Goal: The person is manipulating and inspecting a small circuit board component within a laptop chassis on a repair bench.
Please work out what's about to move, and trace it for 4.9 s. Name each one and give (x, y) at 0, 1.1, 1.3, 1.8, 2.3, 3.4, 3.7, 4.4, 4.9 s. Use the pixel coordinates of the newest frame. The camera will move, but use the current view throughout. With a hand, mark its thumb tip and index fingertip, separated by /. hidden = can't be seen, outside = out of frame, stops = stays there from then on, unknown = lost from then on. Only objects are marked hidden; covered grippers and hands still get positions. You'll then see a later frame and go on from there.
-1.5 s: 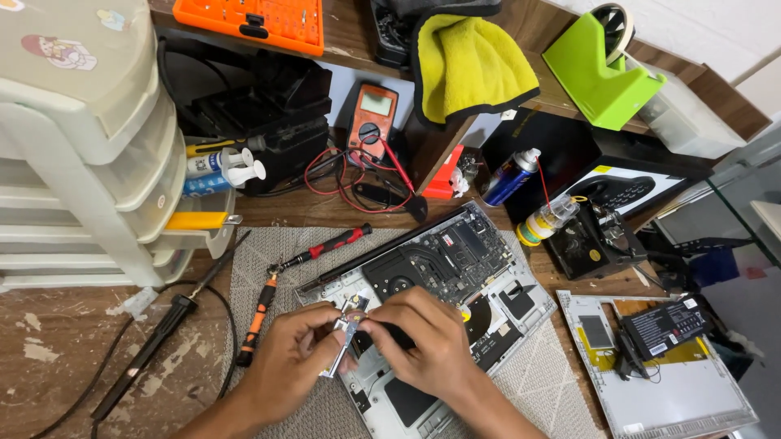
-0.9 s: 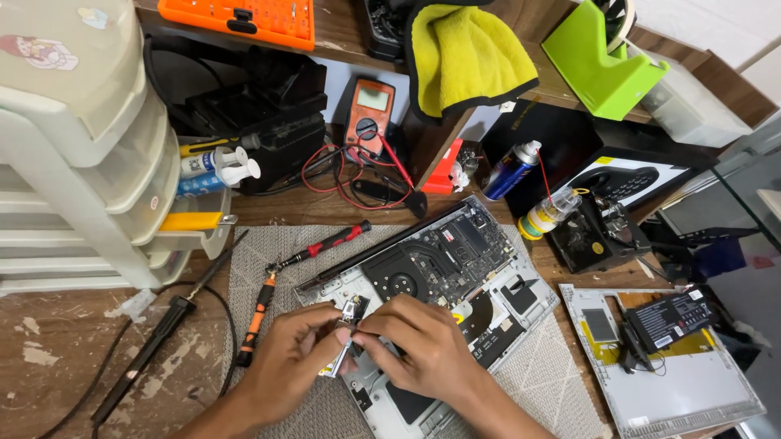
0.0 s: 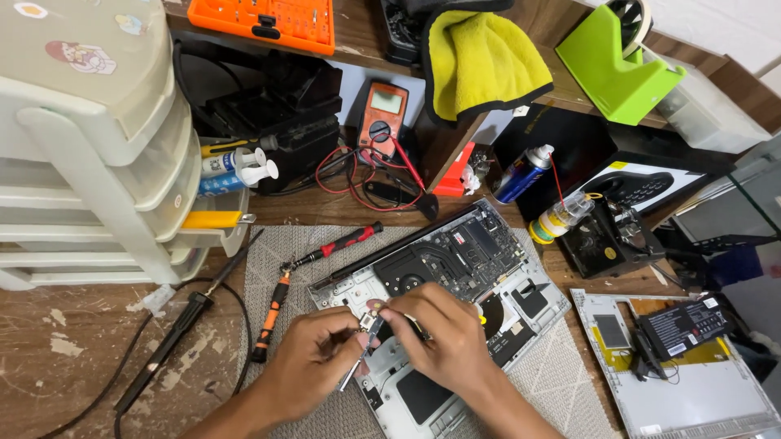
small narrow circuit board: (362, 335) (365, 327) (363, 325) (367, 318) (361, 315) stops
left hand: (368, 338)/(352, 364) (365, 342)/(385, 324) (358, 348)/(384, 330) (383, 367)/(383, 324) (380, 367)/(351, 256) stops
right hand: (385, 310)/(387, 311) (383, 312)/(386, 313) (376, 319)/(380, 319) (379, 315)/(384, 315) (377, 319)/(380, 316) (374, 326)/(373, 325) (375, 320)/(375, 315) (373, 324)/(373, 317) (377, 320)/(380, 317)

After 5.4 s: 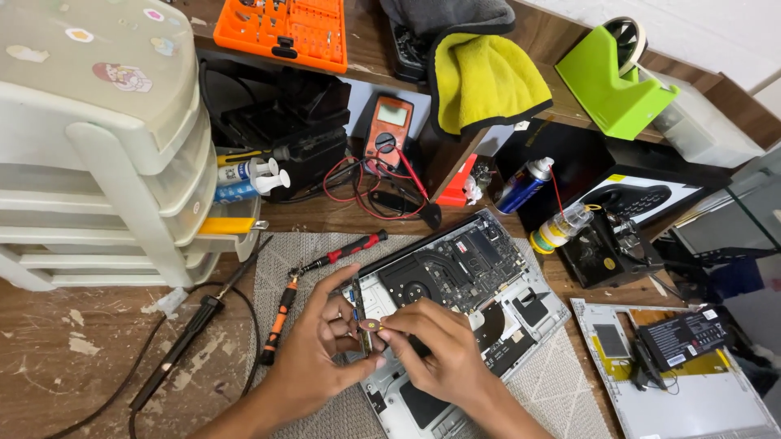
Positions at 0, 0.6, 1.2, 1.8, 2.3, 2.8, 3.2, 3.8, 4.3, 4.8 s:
small narrow circuit board: (361, 317) (364, 322) (363, 319) (362, 316) (364, 319) (369, 322) (369, 317) (369, 314) (343, 292) (337, 291)
small yellow-handled brush: (412, 329) (414, 327) (419, 318) (416, 322) (423, 320) (420, 324) (421, 322) (434, 308) (450, 299) (436, 302)
left hand: (383, 365)/(353, 263) (389, 375)/(359, 269) (389, 370)/(360, 266) (373, 345)/(360, 265) (376, 348)/(365, 273) (379, 352)/(375, 285) (375, 347)/(369, 281) (377, 347)/(362, 268) (351, 314)/(356, 295) (346, 306)/(345, 320)
right hand: (382, 334)/(383, 326) (384, 334)/(384, 331) (393, 321)/(397, 321) (377, 330)/(383, 328) (388, 314)/(392, 314) (391, 324)/(386, 319) (384, 323)/(388, 317) (409, 300)/(414, 297) (420, 291)/(421, 288) (406, 298)/(401, 292)

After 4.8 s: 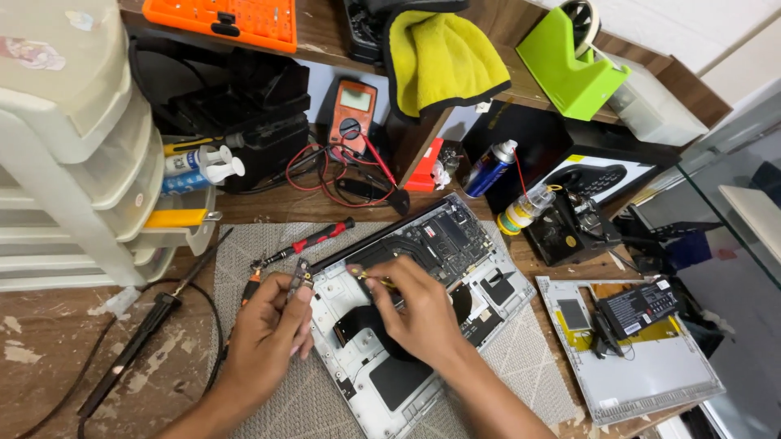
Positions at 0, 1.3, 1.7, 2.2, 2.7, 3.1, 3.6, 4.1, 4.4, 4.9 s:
small narrow circuit board: (299, 280) (254, 290) (234, 282) (243, 286) (254, 296) (251, 299) (255, 303) (247, 290) (265, 293) (321, 330)
small yellow-handled brush: (394, 285) (286, 430) outside outside (256, 429) (243, 256) (193, 203) (200, 209) stops
left hand: (309, 295)/(309, 310) (268, 312)/(283, 290) (251, 305)/(256, 292) (256, 313)/(262, 303) (250, 316)/(261, 312) (268, 308)/(274, 310) (267, 314)/(269, 312) (267, 306)/(269, 303) (279, 308)/(299, 299) (304, 341)/(334, 280)
right hand: (370, 284)/(365, 279) (315, 379)/(300, 311) (299, 390)/(275, 374) (276, 419)/(251, 416) (287, 383)/(258, 392) (298, 256)/(260, 252) (215, 196)/(185, 171) (317, 292)/(312, 276) (320, 340)/(319, 335) (326, 384)/(325, 336)

